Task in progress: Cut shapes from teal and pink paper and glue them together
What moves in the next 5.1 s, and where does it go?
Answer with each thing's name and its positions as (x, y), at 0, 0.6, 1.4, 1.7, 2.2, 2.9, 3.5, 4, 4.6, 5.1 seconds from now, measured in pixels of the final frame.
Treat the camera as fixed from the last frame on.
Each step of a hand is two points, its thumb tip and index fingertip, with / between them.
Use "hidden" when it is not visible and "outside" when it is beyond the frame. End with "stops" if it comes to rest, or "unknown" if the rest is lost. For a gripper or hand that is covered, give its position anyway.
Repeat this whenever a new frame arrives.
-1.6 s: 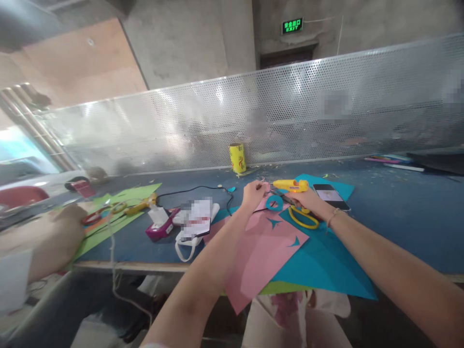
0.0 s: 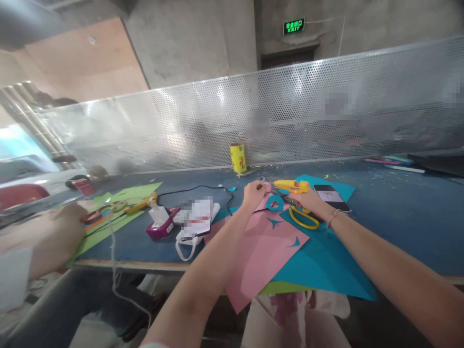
small pink paper cutout: (267, 186) (267, 187) (267, 186) (266, 186) (266, 187) (266, 187) (266, 187) (267, 187) (267, 188) (265, 196)
left hand: (265, 187)/(267, 191) (264, 187)/(267, 191) (265, 186)/(266, 192) (265, 186)/(266, 192) (265, 186)/(267, 191) (266, 186)/(267, 191) (267, 186)/(267, 192) (267, 186)/(267, 192) (267, 187)/(267, 193) (267, 198)/(267, 206)

